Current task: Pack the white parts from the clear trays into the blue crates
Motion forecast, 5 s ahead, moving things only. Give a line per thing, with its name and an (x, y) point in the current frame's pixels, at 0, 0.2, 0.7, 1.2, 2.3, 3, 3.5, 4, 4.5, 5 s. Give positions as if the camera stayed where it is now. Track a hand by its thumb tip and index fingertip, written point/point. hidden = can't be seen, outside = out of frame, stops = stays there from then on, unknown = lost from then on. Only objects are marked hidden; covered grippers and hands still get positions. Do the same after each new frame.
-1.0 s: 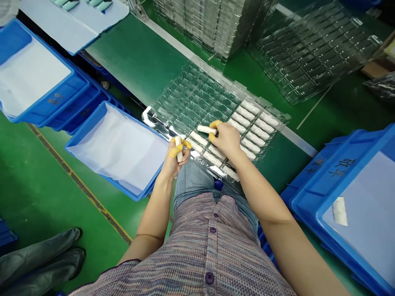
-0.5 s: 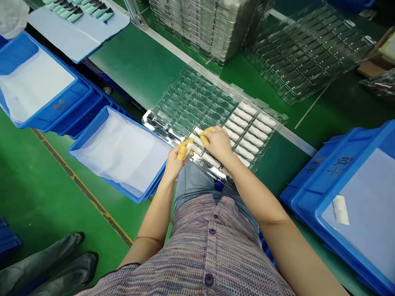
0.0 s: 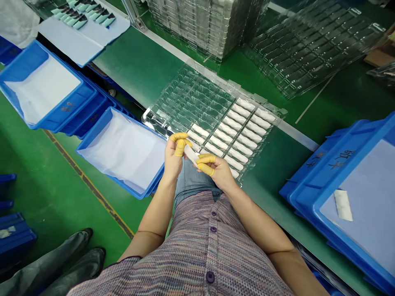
white plastic part: (192, 155) (195, 154) (192, 157) (190, 152) (204, 124) stops
white plastic part: (343, 206) (343, 206) (343, 206) (343, 206) (343, 206) (391, 215) (212, 160) (209, 156) (210, 149) (208, 116)
left hand: (183, 140)/(187, 139) (190, 148)/(192, 141) (183, 145)/(195, 138) (183, 144)/(189, 136) (207, 151)/(203, 135) (210, 150)/(206, 139) (211, 150)/(215, 140) (206, 149)/(213, 140) (198, 141)/(205, 132) (201, 142)/(197, 131)
right hand: (197, 166)/(198, 163) (199, 167)/(202, 164) (197, 167)/(203, 165) (190, 166)/(196, 157) (280, 163)/(275, 161) (380, 223)/(368, 211) (216, 172)/(210, 165) (217, 167)/(213, 165) (215, 154)/(216, 151) (213, 119)/(212, 118)

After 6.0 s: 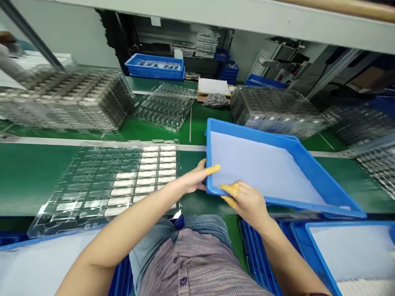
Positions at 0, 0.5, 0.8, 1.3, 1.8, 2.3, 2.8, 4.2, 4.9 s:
blue crate with white liner: (272, 171) (220, 175) (125, 187) outside outside outside outside (74, 256) (74, 256)
left hand: (222, 165)/(213, 159) (133, 230)/(142, 199) outside outside (92, 265)/(92, 261) outside outside unknown

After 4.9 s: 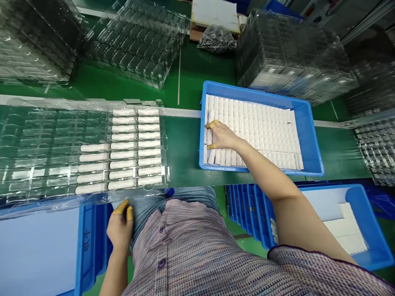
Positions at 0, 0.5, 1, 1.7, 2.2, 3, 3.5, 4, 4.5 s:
bunch of white plastic parts: (210, 135) (213, 119) (211, 120) (190, 186) (189, 189) (192, 188) (192, 189) (185, 187) (186, 191)
left hand: (129, 207)/(126, 202) (136, 210)/(135, 204) (142, 213)/(142, 207) (191, 179)/(191, 174) (191, 180)/(191, 176) (188, 181)/(188, 172) (185, 183)/(187, 171) (185, 179)/(185, 174) (189, 184)/(187, 174)
right hand: (208, 148)/(204, 128) (209, 132)/(208, 108) (210, 133)/(205, 112) (215, 130)/(211, 117) (212, 134)/(208, 118) (210, 121)/(207, 111) (209, 130)/(204, 116) (207, 156)/(197, 136) (205, 144)/(202, 128)

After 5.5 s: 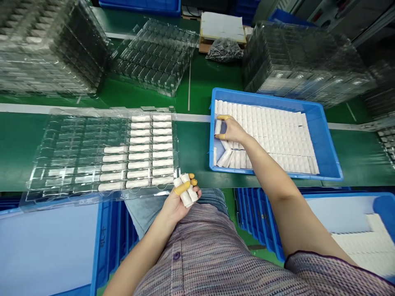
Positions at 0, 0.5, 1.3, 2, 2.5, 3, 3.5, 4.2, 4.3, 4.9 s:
bunch of white plastic parts: (186, 190) (174, 189) (149, 190) (150, 200) (145, 197) (140, 197) (135, 197) (103, 200) (105, 202) (95, 209)
white plastic part: hidden hidden hidden hidden hidden hidden hidden (138, 181) (136, 185) (114, 202)
left hand: (192, 182)/(190, 177) (180, 185)/(182, 176) (160, 195)/(145, 184) (156, 204)/(162, 195) (154, 192)/(148, 194) unknown
right hand: (215, 138)/(216, 119) (184, 203)/(166, 174) (141, 199)/(140, 193) (141, 188)/(133, 190) (132, 211)/(122, 200) (128, 226)/(106, 207) (138, 211)/(125, 193) (138, 172)/(140, 169) (135, 175)/(138, 170) (122, 201)/(133, 191)

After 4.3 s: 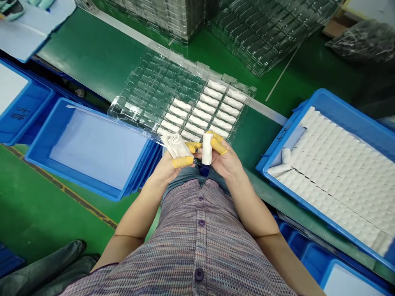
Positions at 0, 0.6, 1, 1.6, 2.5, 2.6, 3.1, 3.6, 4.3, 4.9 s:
bunch of white plastic parts: (177, 147) (166, 148) (158, 148) (150, 132) (150, 116) (148, 114) (156, 113) (165, 122) stops
white plastic part: (207, 149) (189, 151) (181, 151) (173, 141) (179, 116) (190, 96) (185, 97) stops
white plastic part: hidden hidden hidden hidden hidden hidden hidden (164, 115) (174, 117) (176, 121)
left hand: (195, 160)/(194, 149) (180, 159)/(180, 145) (176, 156)/(176, 145) (166, 135)/(169, 133) (160, 117)/(164, 116) (160, 115)/(163, 113) (167, 113)/(168, 110) (176, 126)/(178, 120) (178, 125)/(180, 124) (180, 130)/(178, 124)
right hand: (211, 139)/(207, 136) (193, 155)/(195, 152) (179, 163)/(189, 161) (172, 154)/(181, 149) (180, 122)/(186, 122) (189, 109)/(196, 105) (191, 99)/(190, 101) (171, 120)/(169, 109) (179, 111)/(184, 111) (178, 114)/(181, 117)

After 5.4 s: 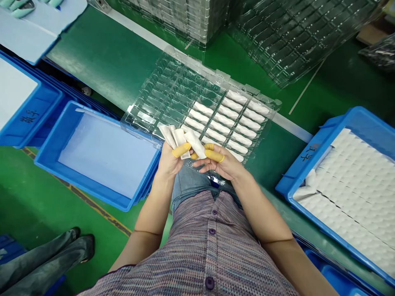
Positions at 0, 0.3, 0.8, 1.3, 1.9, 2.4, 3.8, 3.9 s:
bunch of white plastic parts: (175, 140) (175, 141) (171, 139) (166, 135) (166, 135) (164, 134) (161, 130) (161, 131)
white plastic part: (196, 145) (195, 143) (189, 148) (208, 97) (205, 99) stops
white plastic part: hidden hidden hidden hidden (179, 139) (188, 143) (213, 99) (216, 90)
left hand: (191, 144)/(184, 137) (191, 142)/(183, 135) (182, 141)/(181, 135) (169, 128)/(170, 131) (181, 134)/(174, 128) (186, 136)/(180, 129) (171, 129)/(172, 119) (171, 130)/(172, 122)
right hand: (204, 153)/(201, 153) (198, 155)/(202, 155) (200, 153)/(197, 152) (216, 104)/(216, 98) (213, 104)/(209, 102) (193, 152)/(194, 148) (213, 110)/(217, 105) (217, 101)/(220, 94)

